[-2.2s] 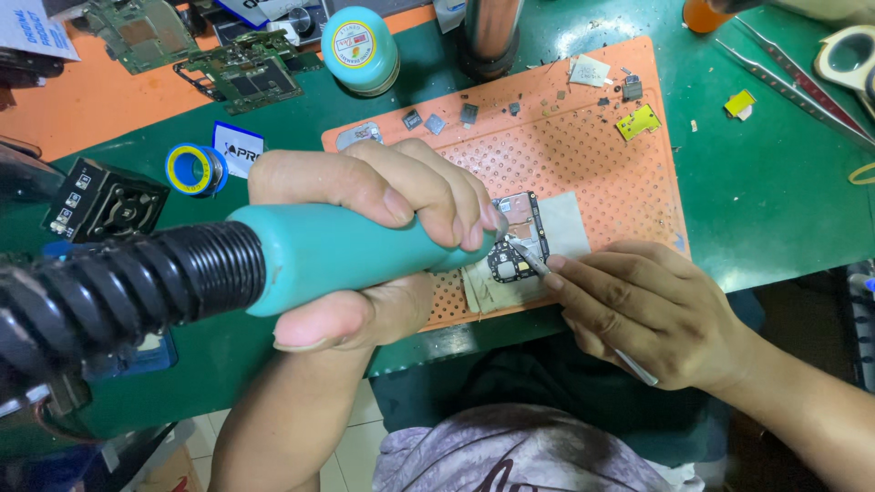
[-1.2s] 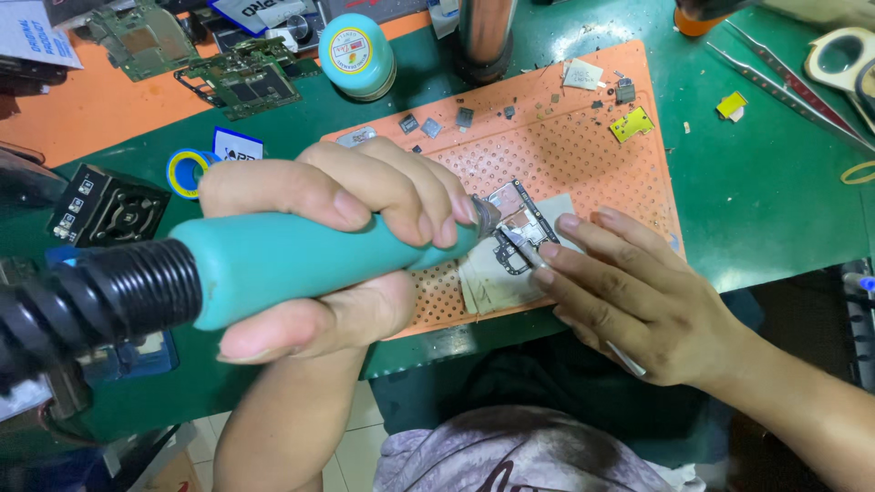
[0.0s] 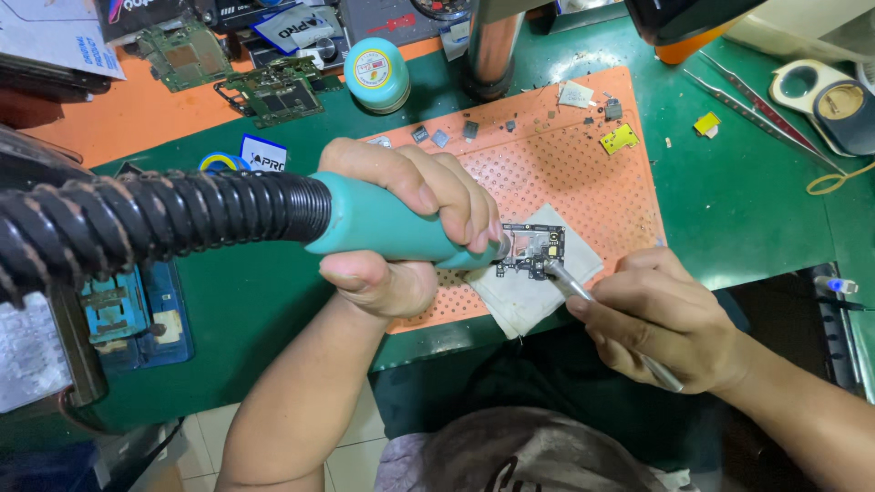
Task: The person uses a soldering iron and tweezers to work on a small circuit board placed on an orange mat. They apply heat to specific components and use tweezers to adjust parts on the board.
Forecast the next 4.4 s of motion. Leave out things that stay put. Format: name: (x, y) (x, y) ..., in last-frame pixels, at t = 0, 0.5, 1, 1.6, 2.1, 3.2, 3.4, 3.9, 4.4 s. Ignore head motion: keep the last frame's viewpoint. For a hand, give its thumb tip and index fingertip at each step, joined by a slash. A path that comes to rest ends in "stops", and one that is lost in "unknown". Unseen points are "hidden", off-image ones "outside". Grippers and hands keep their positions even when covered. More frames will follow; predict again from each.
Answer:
silver precision knife: (612, 325) (590, 319) (589, 318) (589, 315) (604, 320) (593, 307) (592, 313) (586, 305) (587, 306)
left hand: (337, 274)/(418, 202) (342, 272)/(421, 200) (346, 264)/(419, 195) (354, 267)/(423, 197) (357, 269)/(426, 202) (355, 281)/(429, 208) (357, 284)/(433, 209) stops
right hand: (594, 335)/(573, 305) (578, 327)/(557, 305) (574, 323)/(556, 303) (575, 321)/(558, 297) (584, 322)/(568, 301) (585, 315)/(563, 292) stops

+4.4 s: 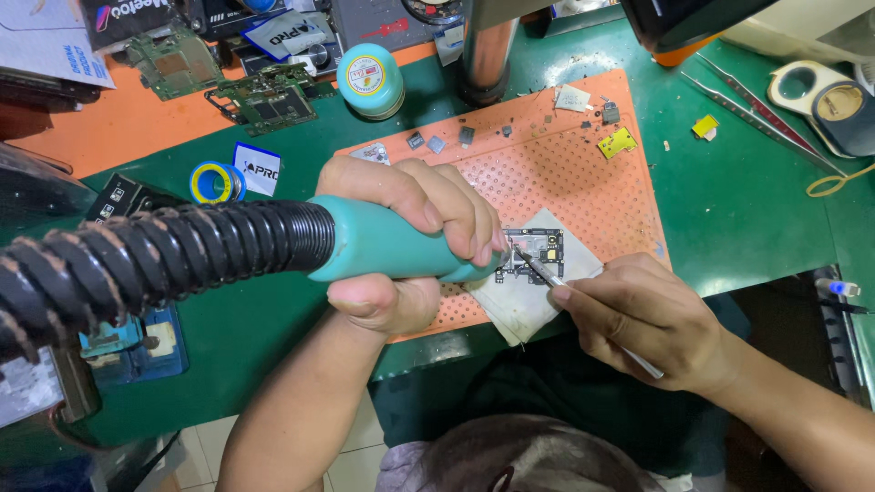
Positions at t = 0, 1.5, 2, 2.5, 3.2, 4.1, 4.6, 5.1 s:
teal hot air gun with black hose: (386, 245) (384, 250) (371, 253) (386, 254) (363, 273) hidden hidden hidden
silver precision knife: (587, 312) (595, 311) (591, 315) (596, 313) (676, 318) (720, 390) (695, 358) (824, 327)
left hand: (346, 302)/(429, 223) (346, 312)/(425, 223) (331, 319)/(416, 223) (341, 318)/(423, 226) (286, 348)/(386, 235) unknown
right hand: (578, 318)/(558, 297) (586, 316)/(564, 295) (581, 318)/(559, 297) (587, 320)/(567, 296) (638, 298)/(623, 271) (665, 323)/(630, 305) (640, 318)/(619, 289) (693, 389)/(680, 294)

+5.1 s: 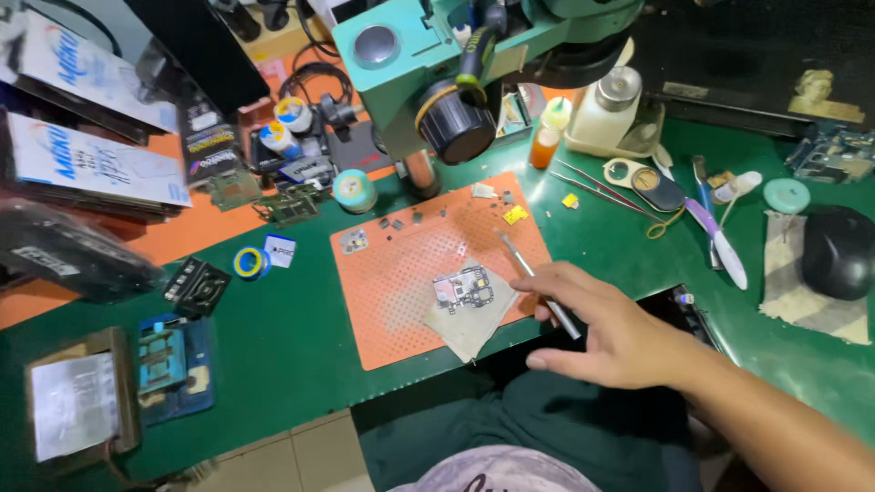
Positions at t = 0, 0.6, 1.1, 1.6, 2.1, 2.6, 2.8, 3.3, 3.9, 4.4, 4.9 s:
silver precision knife: (539, 284) (617, 244) (595, 259) (622, 255) (582, 200) stops
small black phone circuit board: (463, 288) (454, 290) (445, 272) (459, 299) (456, 294) (448, 300) (450, 302) (459, 303) (455, 298) (445, 303) (464, 302)
folded white cloth pad: (472, 312) (472, 312) (461, 317) (458, 290) stops
left hand: (137, 366)/(112, 363) (441, 321)/(432, 273) (430, 297)/(424, 258) (415, 308)/(426, 292) (439, 315)/(435, 280) (447, 323)/(433, 288) (445, 323)/(434, 290) (449, 322)/(438, 289) (443, 314)/(427, 287) (453, 320)/(430, 293) (445, 322)/(434, 293)
right hand: (534, 353)/(517, 296) (620, 263)/(621, 254) (466, 328)/(465, 305) (644, 264)/(651, 266) (560, 244)/(563, 239) (452, 302)/(452, 293) (451, 296)/(457, 291) (466, 283)/(469, 278) (468, 288)/(458, 280) (450, 292)/(462, 300) (522, 252)/(524, 248)

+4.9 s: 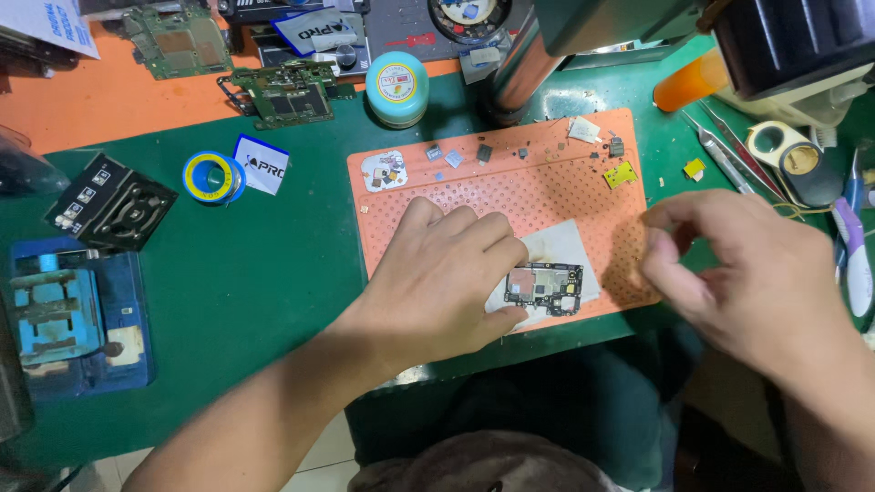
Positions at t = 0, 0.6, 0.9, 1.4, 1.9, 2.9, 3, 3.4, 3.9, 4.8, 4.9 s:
silver precision knife: (731, 172) (731, 172) (731, 172) (731, 172) (731, 172) (731, 172) (731, 172) (760, 175) (770, 255) (638, 368) (634, 365)
small black phone circuit board: (544, 287) (544, 282) (543, 280) (541, 278) (541, 278) (541, 281) (541, 281) (518, 292) (514, 276) (529, 279) (533, 280)
left hand: (519, 312)/(513, 271) (525, 310)/(512, 269) (538, 315)/(517, 262) (501, 262)/(483, 256) (505, 236)/(490, 243) (514, 305)/(513, 273) (514, 302)/(516, 272) (519, 265)/(547, 266) (526, 325)/(533, 232) (515, 300)/(559, 235) (526, 297)/(563, 236)
right hand: (656, 238)/(659, 233) (753, 234)/(750, 230) (733, 248)/(760, 262) (755, 246)/(793, 268) (768, 206)/(776, 204) (765, 190)/(770, 179) (732, 198)/(757, 187) (764, 199)/(771, 198) (773, 273)/(759, 205) (577, 336)/(561, 308) (572, 335)/(565, 307)

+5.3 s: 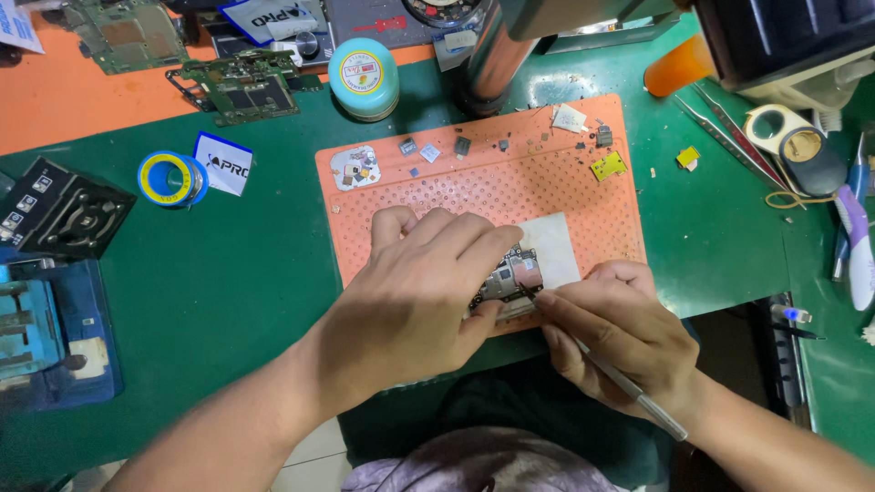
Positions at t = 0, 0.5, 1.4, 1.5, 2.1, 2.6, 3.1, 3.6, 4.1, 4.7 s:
silver precision knife: (608, 369) (584, 367) (584, 363) (584, 362) (574, 366) (578, 371) (583, 375) (590, 374) (619, 355) (622, 353)
left hand: (497, 303)/(510, 249) (480, 293)/(474, 283) (498, 305)/(488, 270) (499, 306)/(487, 270) (497, 303)/(488, 273) (492, 292)/(490, 271) (491, 294)/(488, 272) (499, 299)/(497, 269) (500, 323)/(512, 261) (503, 332)/(524, 236)
right hand: (554, 330)/(544, 304) (535, 329)/(527, 302) (536, 324)/(523, 297) (536, 324)/(524, 297) (532, 324)/(521, 296) (537, 325)/(526, 303) (539, 335)/(529, 310) (545, 335)/(535, 312) (571, 325)/(556, 303) (570, 323)/(557, 304)

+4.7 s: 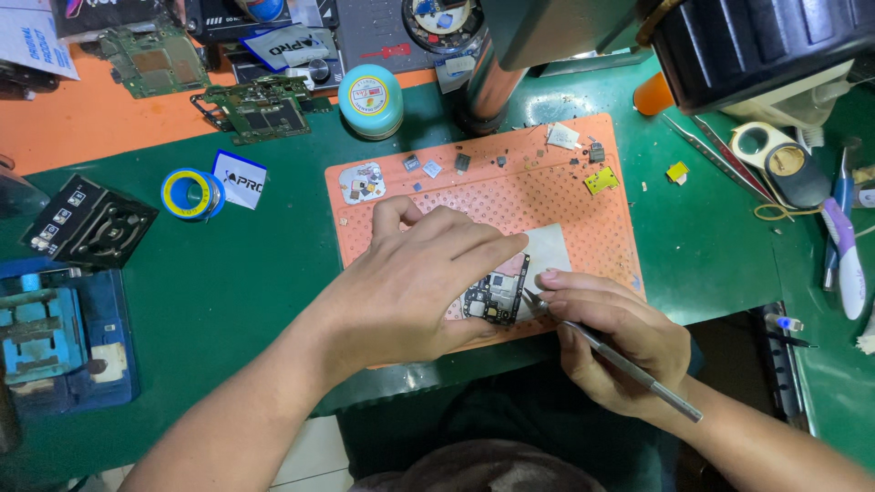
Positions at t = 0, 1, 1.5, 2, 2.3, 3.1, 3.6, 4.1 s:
silver precision knife: (612, 355) (616, 356) (634, 348) (664, 354) (670, 349) (611, 366) (587, 355) (578, 356)
small black phone circuit board: (498, 288) (506, 291) (520, 292) (537, 292) (535, 287) (504, 284) stops
left hand: (501, 337)/(519, 245) (512, 332)/(534, 228) (496, 330)/(544, 237) (523, 342)/(549, 228) (533, 346)/(544, 223) (531, 335)/(528, 210) (515, 330)/(524, 208) (504, 329)/(523, 212)
right hand: (564, 328)/(551, 310) (570, 331)/(555, 308) (585, 326)/(569, 301) (613, 332)/(601, 310) (613, 325)/(597, 303) (556, 334)/(544, 306) (543, 329)/(533, 304) (532, 329)/(524, 302)

